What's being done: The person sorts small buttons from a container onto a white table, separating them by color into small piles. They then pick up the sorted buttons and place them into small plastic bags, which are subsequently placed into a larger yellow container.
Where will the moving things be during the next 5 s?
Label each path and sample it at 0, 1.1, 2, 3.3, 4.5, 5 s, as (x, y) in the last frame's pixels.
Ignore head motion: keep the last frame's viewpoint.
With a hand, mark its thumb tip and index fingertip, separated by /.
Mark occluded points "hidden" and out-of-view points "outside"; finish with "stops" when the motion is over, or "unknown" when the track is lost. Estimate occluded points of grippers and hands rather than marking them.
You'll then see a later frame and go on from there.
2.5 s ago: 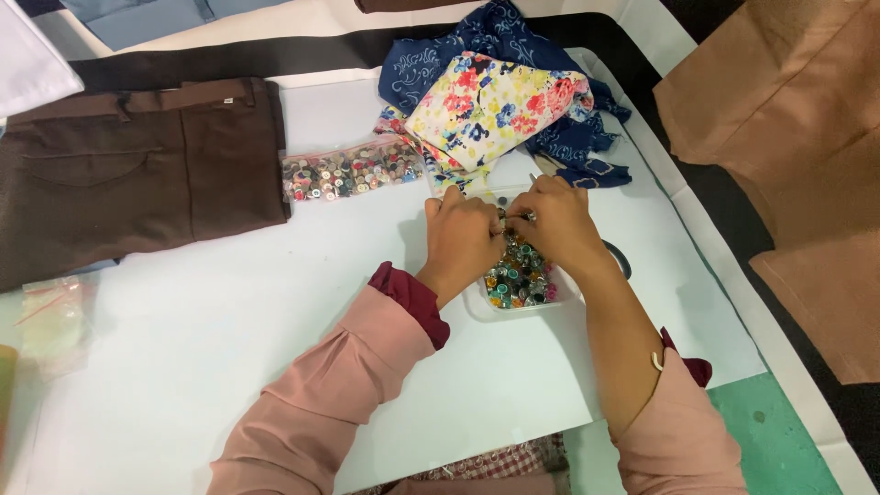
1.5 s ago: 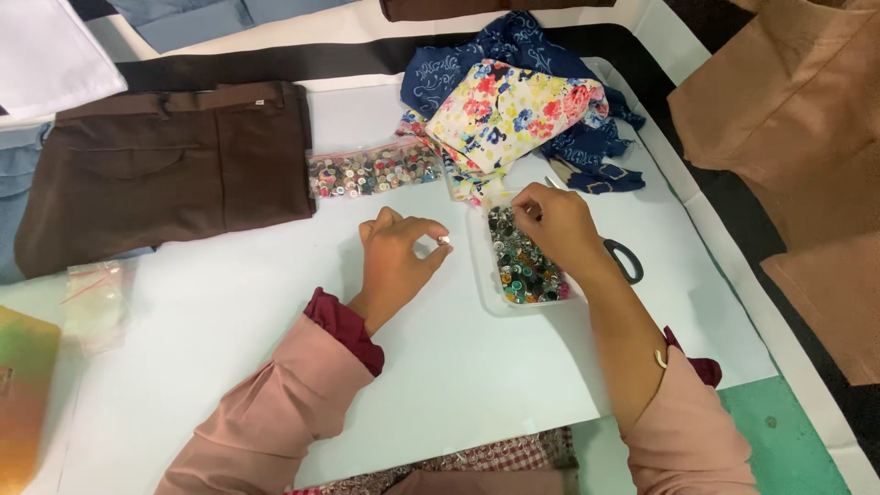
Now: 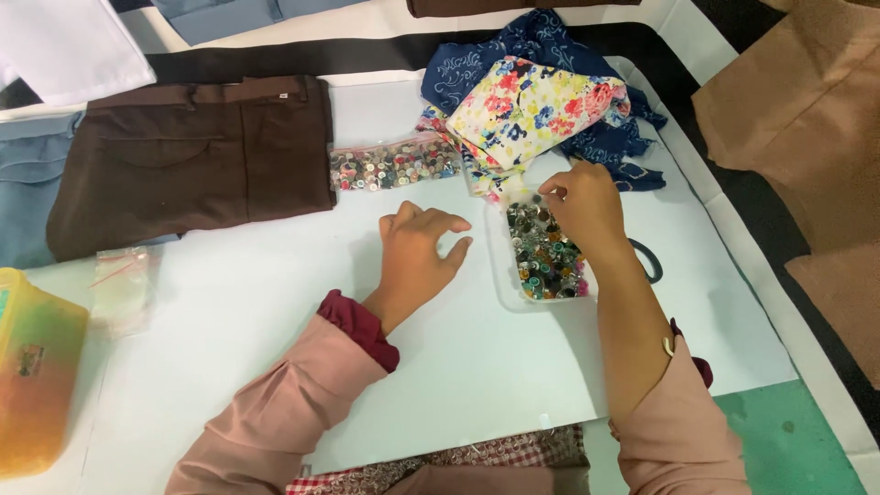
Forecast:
left hand: (462, 241)/(466, 231) (524, 201)/(525, 207) (530, 206)/(532, 204) (424, 245)/(425, 234) (515, 225)/(518, 228) (523, 214)/(525, 185)
right hand: (552, 197)/(546, 191) (547, 202)/(543, 204) (555, 197)/(555, 201) (474, 220)/(472, 215) (540, 215)/(533, 214) (540, 202)/(533, 202)

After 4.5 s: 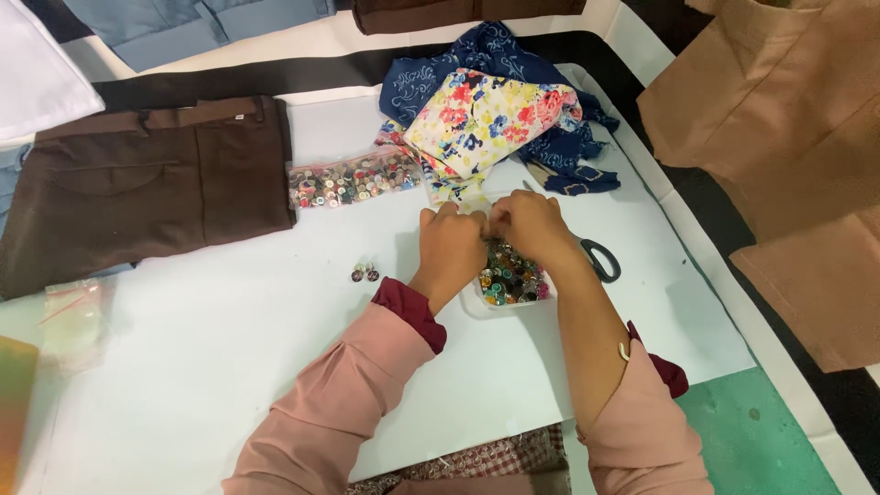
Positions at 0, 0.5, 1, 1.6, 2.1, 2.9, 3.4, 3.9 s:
left hand: (475, 236)/(478, 240) (481, 226)/(481, 197) (474, 221)/(480, 204) (465, 226)/(470, 214) (459, 217)/(463, 210) (340, 285)/(343, 280) (351, 295)/(351, 286) (404, 259)/(407, 249)
right hand: (500, 225)/(493, 224) (498, 212)/(492, 213) (492, 228)/(488, 228) (489, 209)/(486, 206) (465, 210)/(463, 205) (385, 275)/(381, 272) (382, 283)/(377, 279) (508, 194)/(505, 191)

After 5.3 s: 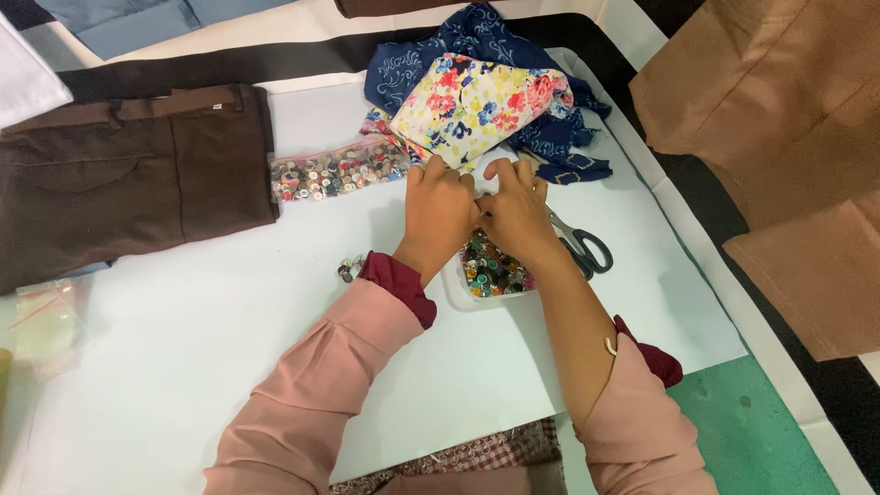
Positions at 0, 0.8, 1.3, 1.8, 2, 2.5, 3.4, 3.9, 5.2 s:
round silver button: hidden hidden (353, 278) (360, 296) (359, 302) (357, 299) (357, 299) hidden hidden
left hand: (467, 199)/(463, 195) (357, 232)/(354, 227) (344, 304)/(342, 289) (350, 306)/(347, 295) (353, 310)/(349, 296) (334, 297)/(339, 283) (317, 281)/(322, 256) (73, 361)/(26, 322) (133, 370)/(110, 344)
right hand: (480, 225)/(482, 219) (482, 206)/(485, 207) (372, 273)/(363, 274) (373, 288)/(367, 290) (370, 295)/(366, 294) (383, 276)/(364, 278) (389, 272)/(360, 260) (316, 294)/(286, 300) (131, 299)/(133, 293)

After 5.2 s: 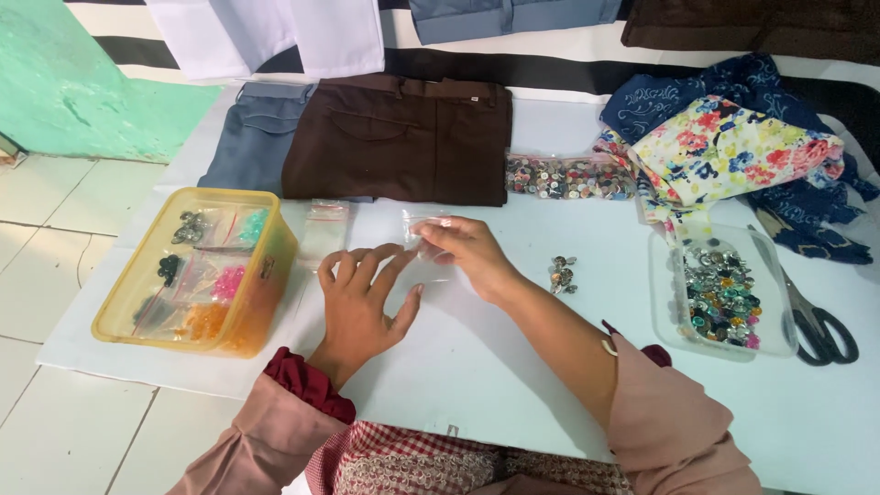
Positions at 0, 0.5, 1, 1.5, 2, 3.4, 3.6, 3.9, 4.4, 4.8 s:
small clear zip bag: (428, 243) (508, 211) (515, 225) (515, 242) (505, 235) (510, 235) (509, 234) (514, 238) stops
left hand: (419, 282)/(414, 256) (509, 215)/(508, 209) (518, 228)/(506, 229) (538, 258)/(522, 226) (526, 244)/(515, 214) (515, 235)/(517, 208) (507, 229)/(512, 203) (512, 233)/(517, 206) (518, 238)/(518, 207) (519, 242)/(518, 213)
right hand: (422, 228)/(416, 224) (526, 196)/(525, 193) (526, 220)/(525, 222) (534, 245)/(523, 238) (557, 256)/(554, 257) (565, 256)/(546, 248) (565, 276)/(541, 264) (559, 277)/(543, 269) (553, 228)/(549, 215) (526, 230)/(521, 216)

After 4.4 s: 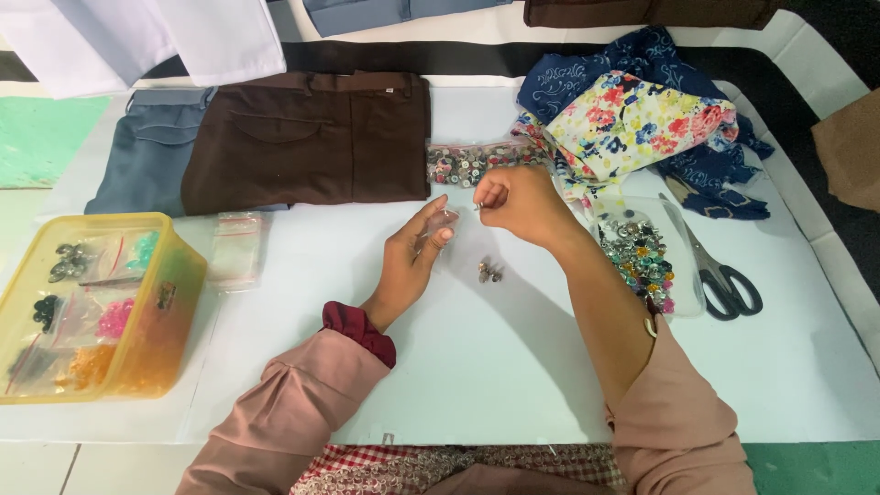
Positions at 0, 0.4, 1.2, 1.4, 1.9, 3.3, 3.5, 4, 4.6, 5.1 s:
small clear zip bag: (441, 230) (443, 233) (441, 231) (441, 231) (442, 229) (440, 225) (440, 230) (441, 232) (438, 210) (343, 275)
left hand: (447, 230)/(444, 197) (449, 233)/(446, 203) (434, 222)/(439, 195) (439, 224)/(439, 194) (442, 225)/(444, 196) (433, 221)/(438, 193) (442, 220)/(449, 190) (432, 217)/(441, 191) (445, 230)/(413, 180) (347, 290)/(308, 237)
right hand: (483, 215)/(477, 203) (453, 220)/(446, 207) (485, 286)/(474, 274) (480, 278)/(471, 268) (465, 215)/(468, 200) (462, 202)/(462, 189) (437, 214)/(441, 201) (448, 227)/(447, 219) (441, 203)/(444, 184) (347, 289)/(345, 260)

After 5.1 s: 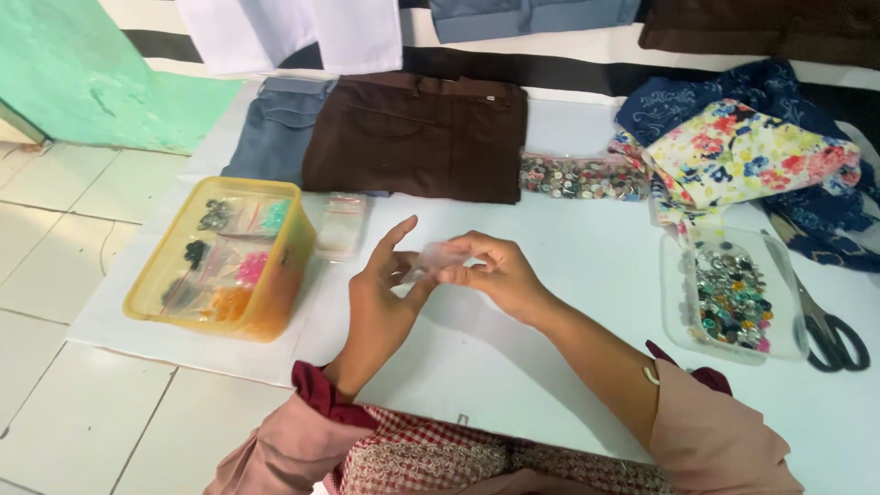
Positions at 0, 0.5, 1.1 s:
small clear zip bag: (436, 261) (207, 262) (194, 277)
left hand: (438, 276)/(412, 223) (222, 285)/(173, 248) (147, 295)/(167, 276)
right hand: (438, 275)/(437, 249) (212, 263)/(216, 250) (225, 270)/(216, 279)

